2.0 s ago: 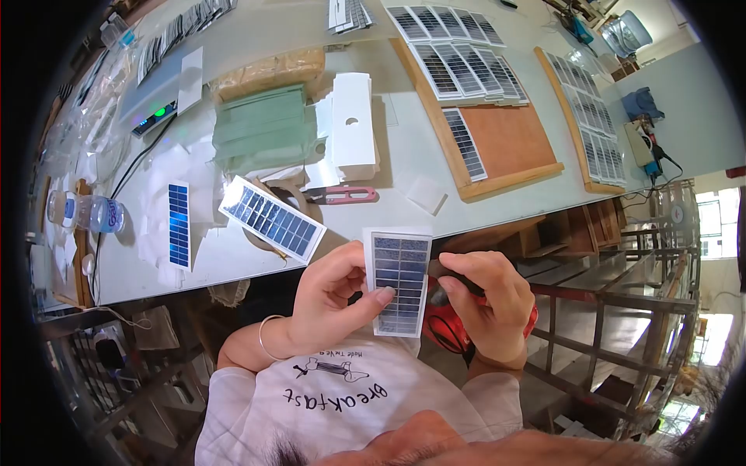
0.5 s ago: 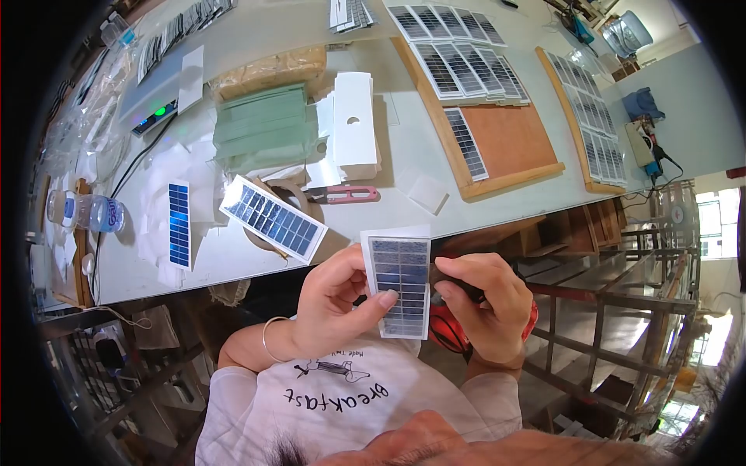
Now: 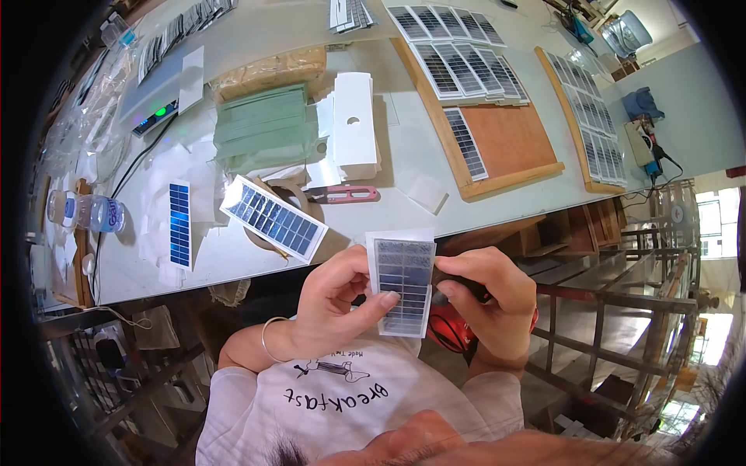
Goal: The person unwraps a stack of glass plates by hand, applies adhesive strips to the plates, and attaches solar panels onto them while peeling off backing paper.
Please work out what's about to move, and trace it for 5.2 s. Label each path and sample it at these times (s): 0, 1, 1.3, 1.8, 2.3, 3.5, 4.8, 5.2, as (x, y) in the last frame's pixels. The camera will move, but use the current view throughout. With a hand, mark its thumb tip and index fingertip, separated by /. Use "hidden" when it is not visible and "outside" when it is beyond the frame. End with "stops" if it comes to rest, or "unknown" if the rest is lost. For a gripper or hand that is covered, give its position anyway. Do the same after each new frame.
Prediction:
solar panel with clear film and white backing sheet: (402, 284) (402, 285) (400, 283) (401, 285) (400, 283) (403, 271) (412, 300) (410, 299)
left hand: (390, 297)/(392, 277) (391, 299)/(392, 278) (390, 298)/(391, 277) (391, 298)/(393, 278) (394, 298)/(372, 221) (371, 289)/(378, 247) (398, 317)/(404, 325) (397, 318)/(404, 318)
right hand: (440, 286)/(444, 258) (444, 287)/(443, 265) (439, 286)/(440, 264) (445, 280)/(444, 262) (450, 280)/(441, 266) (479, 274)/(481, 256) (469, 311)/(458, 310) (468, 315)/(458, 309)

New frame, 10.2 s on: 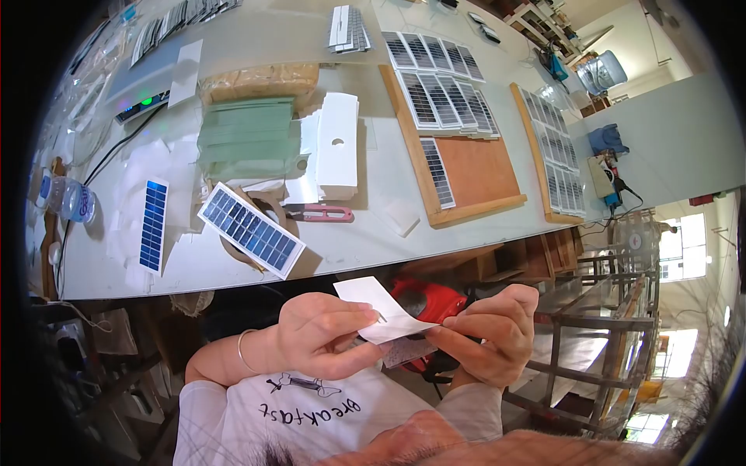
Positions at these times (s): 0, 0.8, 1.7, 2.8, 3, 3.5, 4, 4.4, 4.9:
solar panel with clear film and white backing sheet: (390, 319) (387, 317) (383, 312) (378, 309) (378, 308) (184, 317) (173, 292) (179, 272) (180, 265)
solar panel with wide white border: (251, 230) (251, 230) (251, 230) (251, 230) (251, 230) (251, 230) (245, 231) (283, 230) (502, 116)
thin dark metal blade: hidden hidden hidden hidden (452, 275) (396, 203) stops
left hand: (368, 333)/(379, 343) (367, 332)/(380, 339) (370, 330)/(363, 277) (365, 322)/(344, 242) (365, 321)/(346, 244) (175, 319)/(151, 263) (164, 290)/(157, 265) (174, 267)/(168, 244) (165, 255)/(162, 239)
right hand: (437, 336)/(434, 329) (434, 335)/(433, 324) (453, 291)/(460, 278) (446, 298)/(449, 281) (456, 286)/(464, 263) (412, 211)/(411, 184) (284, 242)/(284, 210) (325, 244)/(318, 218) (512, 131)/(512, 128)

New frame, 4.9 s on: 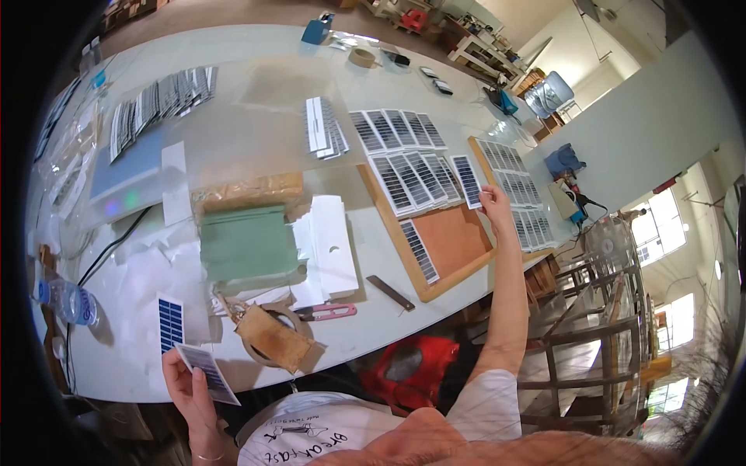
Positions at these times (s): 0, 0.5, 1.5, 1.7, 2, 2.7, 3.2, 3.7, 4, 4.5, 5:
solar panel with clear film and white backing sheet: (210, 374) (211, 372) (227, 405) (225, 416) (231, 419) (237, 419) (243, 421) (242, 415) (255, 443) (257, 442) (251, 441)
solar panel with wide white border: (467, 182) (450, 179) (407, 221) stops
left hand: (194, 367)/(184, 351) (198, 368)/(183, 349) (204, 411)/(182, 391) (180, 418)/(173, 386) (190, 419)/(179, 399) (197, 413)/(193, 404) (202, 416)/(204, 404) (241, 445)/(220, 436) (259, 450)/(264, 461) outside/(256, 462) (255, 460)/(243, 463)
right hand: (478, 193)/(478, 190) (463, 189)/(463, 185) (270, 430)/(251, 388) (271, 435)/(250, 401) (274, 434)/(257, 402) (281, 436)/(264, 406) (284, 437)/(264, 403) (285, 429)/(275, 404) (299, 444)/(304, 448) (300, 450)/(300, 462) (291, 451)/(293, 463)

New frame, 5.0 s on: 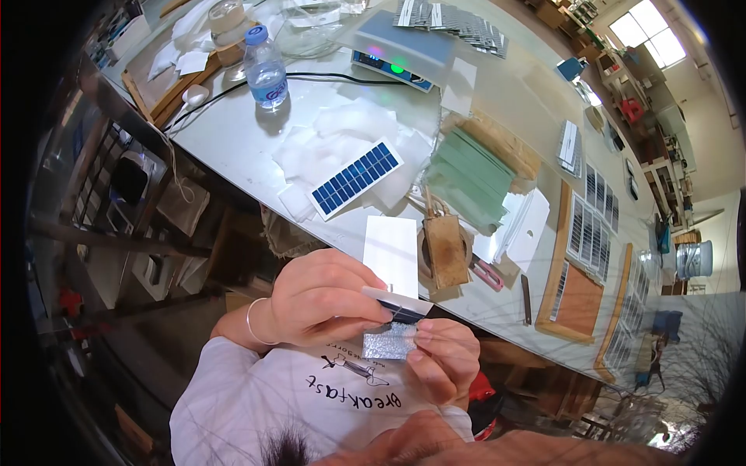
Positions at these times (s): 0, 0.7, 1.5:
left hand: (380, 322)/(378, 313) (364, 292)/(374, 281) (361, 293)/(374, 281)
right hand: (403, 343)/(409, 352) (398, 316)/(411, 322) (403, 314)/(412, 324)

